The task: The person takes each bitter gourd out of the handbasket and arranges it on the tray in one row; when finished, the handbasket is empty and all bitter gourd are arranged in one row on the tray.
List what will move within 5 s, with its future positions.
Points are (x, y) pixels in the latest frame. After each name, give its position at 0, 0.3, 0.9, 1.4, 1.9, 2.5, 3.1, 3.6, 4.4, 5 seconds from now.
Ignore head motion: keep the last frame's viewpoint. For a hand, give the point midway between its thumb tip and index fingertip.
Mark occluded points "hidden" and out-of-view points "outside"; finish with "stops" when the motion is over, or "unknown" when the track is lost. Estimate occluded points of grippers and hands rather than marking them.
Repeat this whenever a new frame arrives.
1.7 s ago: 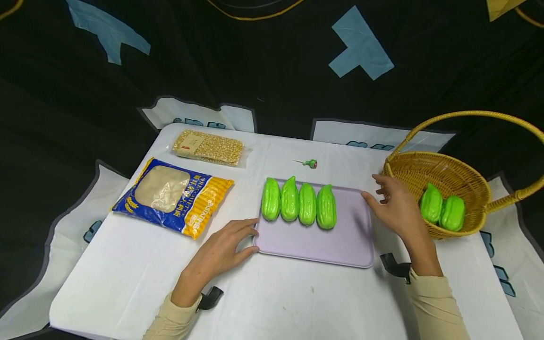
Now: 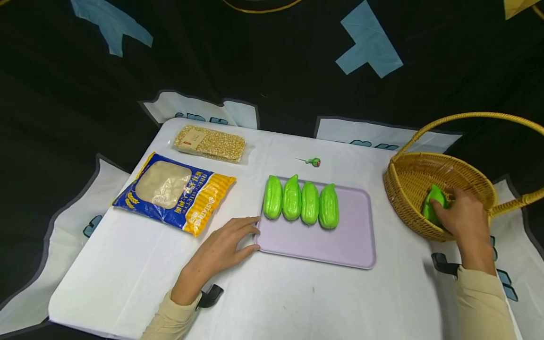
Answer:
green bitter gourd: (434, 205) (430, 202) (429, 198) (436, 191) (432, 188) (405, 196) (373, 208) (355, 213) (346, 209) (346, 210)
right hand: (431, 196) (423, 197) (421, 197) (429, 185) (425, 180) (399, 189) (366, 201) (349, 205) (339, 199) (347, 195)

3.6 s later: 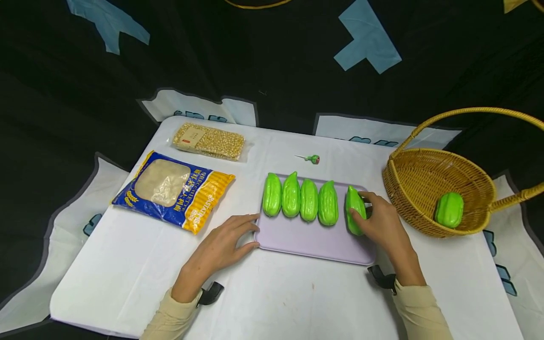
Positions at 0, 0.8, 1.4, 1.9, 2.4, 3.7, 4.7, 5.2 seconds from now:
green bitter gourd: (450, 210) (450, 210) (450, 210) (450, 210) (450, 210) (446, 205) (444, 196) (443, 193)
right hand: (348, 202) (338, 197) (346, 192) (369, 186) (399, 183) (437, 194) stops

